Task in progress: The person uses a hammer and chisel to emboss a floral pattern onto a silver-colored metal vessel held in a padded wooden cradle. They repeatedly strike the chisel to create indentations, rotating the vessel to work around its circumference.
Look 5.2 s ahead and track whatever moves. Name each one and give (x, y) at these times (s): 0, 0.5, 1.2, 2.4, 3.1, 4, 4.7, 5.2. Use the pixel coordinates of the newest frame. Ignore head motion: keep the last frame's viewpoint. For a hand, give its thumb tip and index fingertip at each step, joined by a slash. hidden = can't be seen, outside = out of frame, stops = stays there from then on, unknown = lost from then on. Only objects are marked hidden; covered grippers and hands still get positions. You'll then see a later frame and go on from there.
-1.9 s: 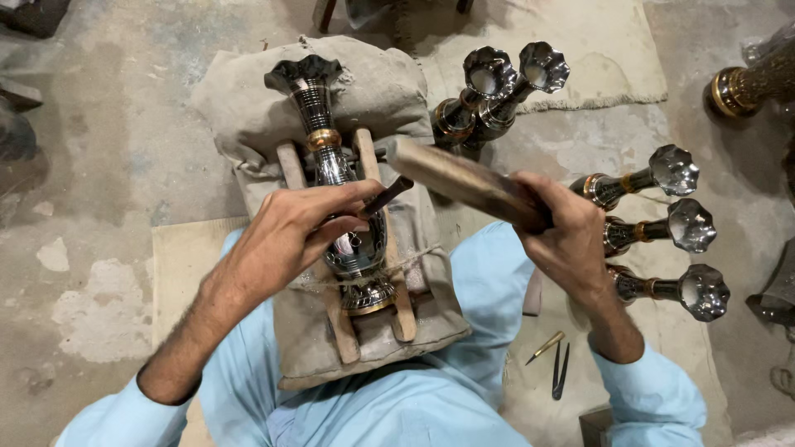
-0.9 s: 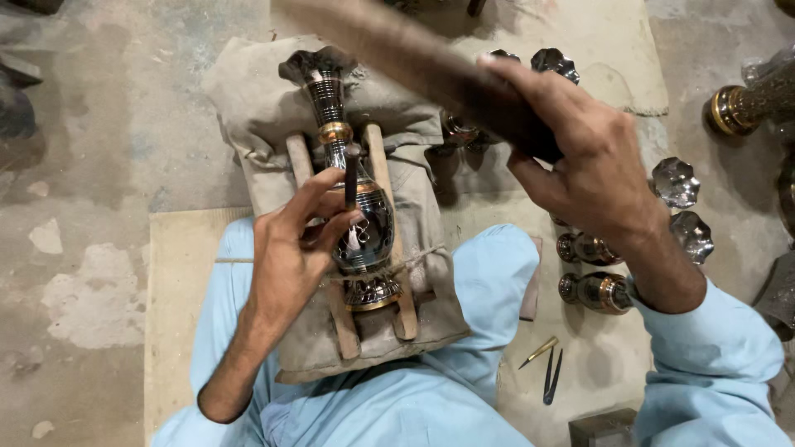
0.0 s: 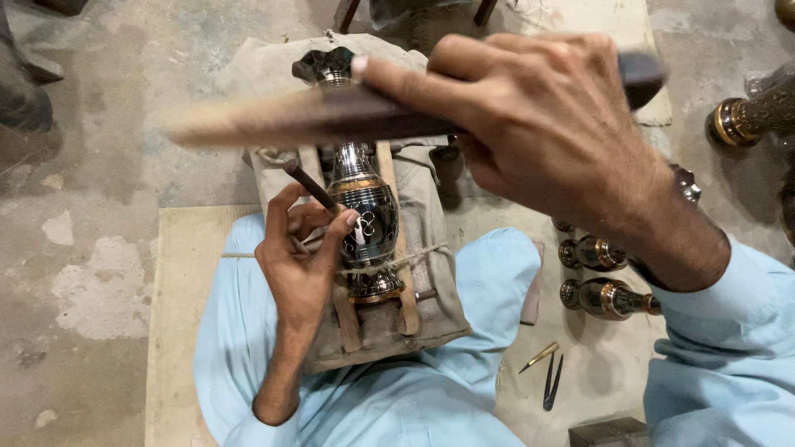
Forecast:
flat wooden mallet stick: (416, 109) (464, 184) (490, 202) (457, 258) (503, 312) (527, 228) (450, 130) (463, 127)
dark metal chisel: (319, 192) (399, 191) (412, 204) (420, 205) (418, 241) (404, 195) (334, 175) (340, 178)
left hand: (348, 212)/(308, 185) (375, 223)/(391, 175) (382, 229)/(406, 189) (391, 225)/(425, 190) (385, 236)/(428, 221) (378, 215)/(402, 177) (356, 206)/(326, 167) (356, 206)/(332, 163)
right hand: (451, 115)/(377, 59) (500, 207)/(478, 159) (520, 238)/(531, 202) (473, 295)/(475, 246) (454, 333)/(481, 305) (493, 274)/(516, 237) (506, 172)/(492, 111) (490, 138)/(459, 76)

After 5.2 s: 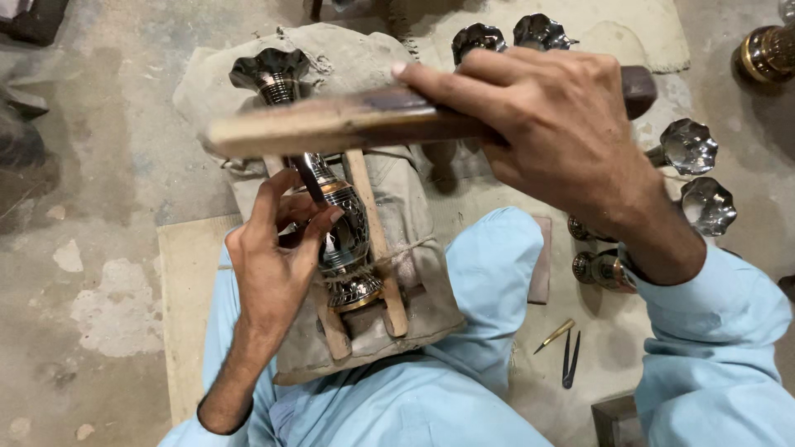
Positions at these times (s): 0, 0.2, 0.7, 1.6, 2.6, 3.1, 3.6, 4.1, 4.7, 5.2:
flat wooden mallet stick: (429, 114) (443, 121) (438, 132) (474, 207) (587, 270) (437, 115) (304, 5) (367, 28) (414, 42) (485, 70)
dark metal chisel: (312, 183) (323, 182) (337, 178) (387, 202) (271, 151) (278, 166) (278, 165) (291, 156) (325, 160) (350, 156)
left hand: (333, 210)/(300, 169) (337, 212)/(310, 173) (343, 213)/(326, 168) (359, 229)/(382, 187) (308, 188)/(260, 134) (318, 191)/(272, 159) (318, 186)/(269, 158) (321, 190)/(284, 150) (336, 190)/(310, 139) (347, 196)/(344, 132)
right hand: (463, 122)/(412, 59) (486, 125)/(433, 65) (492, 150)/(455, 85) (497, 246)/(510, 205) (471, 290)/(492, 274) (485, 168)/(465, 95) (369, 18)/outside (412, 36)/outside (480, 90)/(429, 23) (515, 161)/(488, 79)

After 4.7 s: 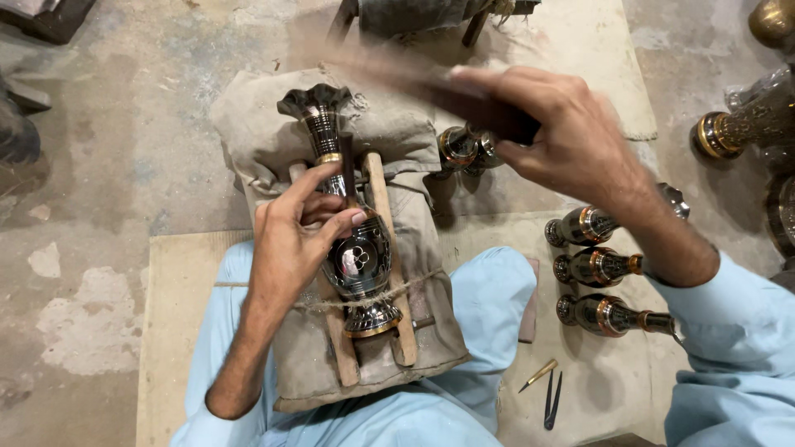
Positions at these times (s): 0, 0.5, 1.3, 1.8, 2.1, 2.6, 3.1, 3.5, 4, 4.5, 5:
flat wooden mallet stick: (447, 93) (505, 123) (497, 222) (497, 120) (450, 63) (400, 78) (416, 88) (428, 80) (471, 98) (503, 195) (515, 232)
dark metal chisel: (349, 186) (376, 185) (395, 200) (354, 173) (340, 170) (304, 189) (314, 185) (343, 182) (367, 190) (400, 215) (395, 219)
left hand: (356, 215)/(336, 165) (371, 221)/(372, 162) (374, 228)/(401, 185) (353, 216)/(345, 162) (350, 213)/(332, 159) (337, 214)/(298, 182) (343, 217)/(311, 182) (356, 222)/(335, 175) (367, 228)/(362, 176) (377, 244)/(400, 197) (377, 237)/(413, 211)
right hand: (498, 139)/(464, 80) (522, 202)/(510, 132) (513, 265)/(515, 214) (529, 186)/(512, 125) (512, 116)/(467, 55) (411, 85)/(345, 42) (418, 91)/(351, 67) (476, 134)/(421, 63) (511, 166)/(484, 89) (539, 230)/(536, 176) (536, 259)/(536, 221)

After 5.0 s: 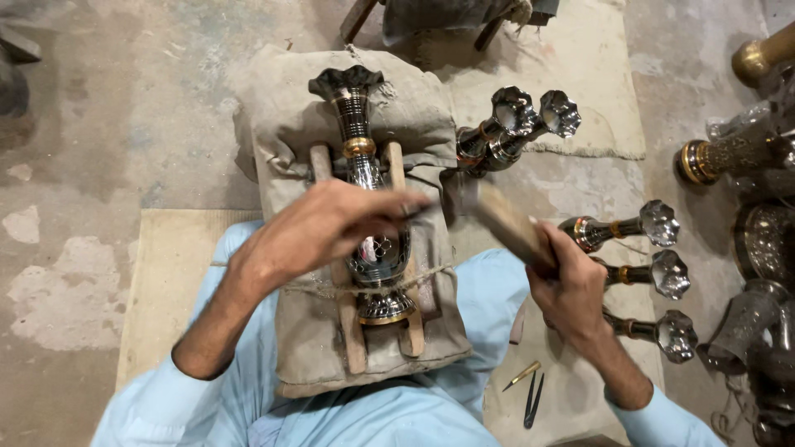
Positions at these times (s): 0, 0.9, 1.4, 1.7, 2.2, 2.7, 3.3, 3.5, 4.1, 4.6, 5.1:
flat wooden mallet stick: (515, 233) (548, 88) (522, 78) (489, 109) (482, 77) (457, 68) (476, 99) (493, 126) (574, 170) (584, 277) (497, 221)
dark metal chisel: (410, 211) (390, 166) (383, 169) (374, 165) (349, 170) (336, 184) (353, 174) (369, 177) (417, 197) (439, 240) (405, 170)
left hand: (390, 227)/(431, 204) (383, 206)/(385, 153) (384, 209)/(377, 155) (384, 203)/(363, 150) (370, 200)/(343, 156) (362, 203)/(321, 165) (371, 207)/(343, 164) (378, 210)/(358, 162) (391, 229)/(412, 181) (391, 245)/(437, 228) (388, 210)/(403, 155)
right hand: (532, 260)/(538, 223) (566, 170)/(551, 107) (556, 149)/(536, 85) (543, 130)/(513, 88) (499, 87)/(432, 44) (448, 75)/(373, 44) (514, 112)/(461, 55) (527, 140)/(489, 82) (570, 221)/(566, 157) (570, 242)/(569, 220) (534, 259)/(517, 200)

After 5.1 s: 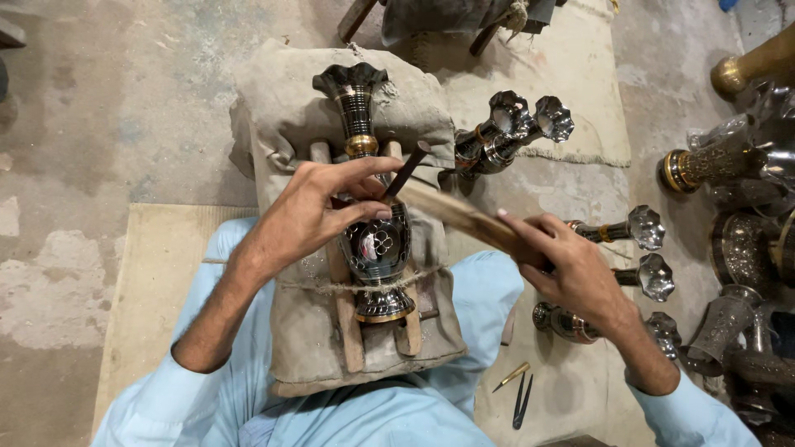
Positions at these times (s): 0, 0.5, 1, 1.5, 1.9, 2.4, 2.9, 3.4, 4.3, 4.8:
flat wooden mallet stick: (487, 228) (526, 175) (546, 147) (542, 99) (512, 140) (494, 106) (457, 76) (358, 37) (379, 92) (433, 84)
dark metal chisel: (404, 174) (406, 179) (403, 178) (398, 174) (390, 173) (370, 171) (337, 181) (333, 183) (330, 185) (370, 178)
left hand: (385, 213)/(402, 160) (386, 213)/(406, 163) (387, 209)/(402, 163) (384, 212)/(394, 157) (381, 211)/(385, 158) (378, 209)/(366, 158) (361, 206)/(330, 168) (357, 209)/(324, 173) (361, 210)/(324, 178) (377, 211)/(357, 166)
right hand: (520, 266)/(507, 209) (560, 215)/(560, 157) (562, 201)/(565, 134) (552, 182)/(545, 111) (558, 169)/(542, 112) (560, 131)/(533, 78) (490, 87)/(417, 30) (445, 61)/outside (406, 96)/(336, 52) (524, 134)/(480, 67)

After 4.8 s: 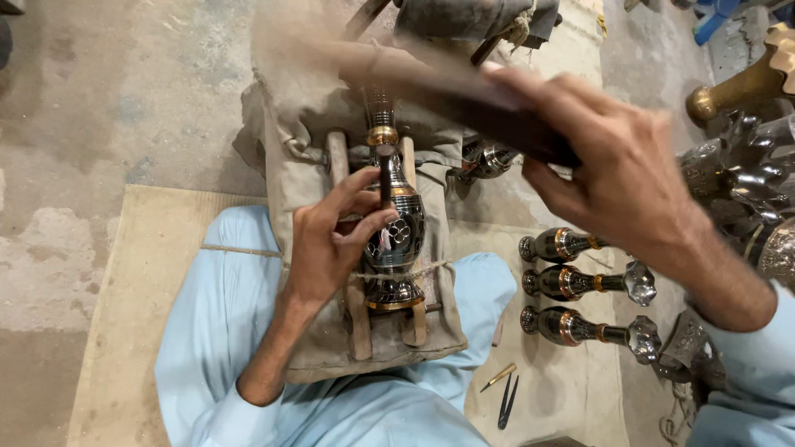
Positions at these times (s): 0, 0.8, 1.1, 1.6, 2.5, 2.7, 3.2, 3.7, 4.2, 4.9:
flat wooden mallet stick: (460, 97) (514, 226) (538, 280) (511, 224) (552, 175) (532, 119) (542, 105) (496, 90) (410, 76) (447, 85)
dark metal chisel: (385, 181) (429, 226) (440, 249) (396, 168) (406, 175) (406, 176) (392, 180) (375, 178) (341, 187) (328, 201)
left hand: (389, 214)/(374, 170) (410, 239)/(443, 215) (388, 233)/(441, 235) (395, 208)/(391, 154) (395, 210)/(404, 160) (395, 211)/(403, 161) (387, 213)/(386, 163) (381, 212)/(367, 168) (368, 213)/(335, 178) (365, 219)/(324, 193)
right hand: (537, 149)/(507, 85) (553, 252)/(568, 203) (551, 258)/(559, 236) (534, 266)/(532, 210) (566, 201)/(564, 138) (560, 184)/(561, 120) (573, 173)/(570, 106) (556, 153)/(527, 98) (479, 116)/(422, 48) (449, 107)/(386, 64)

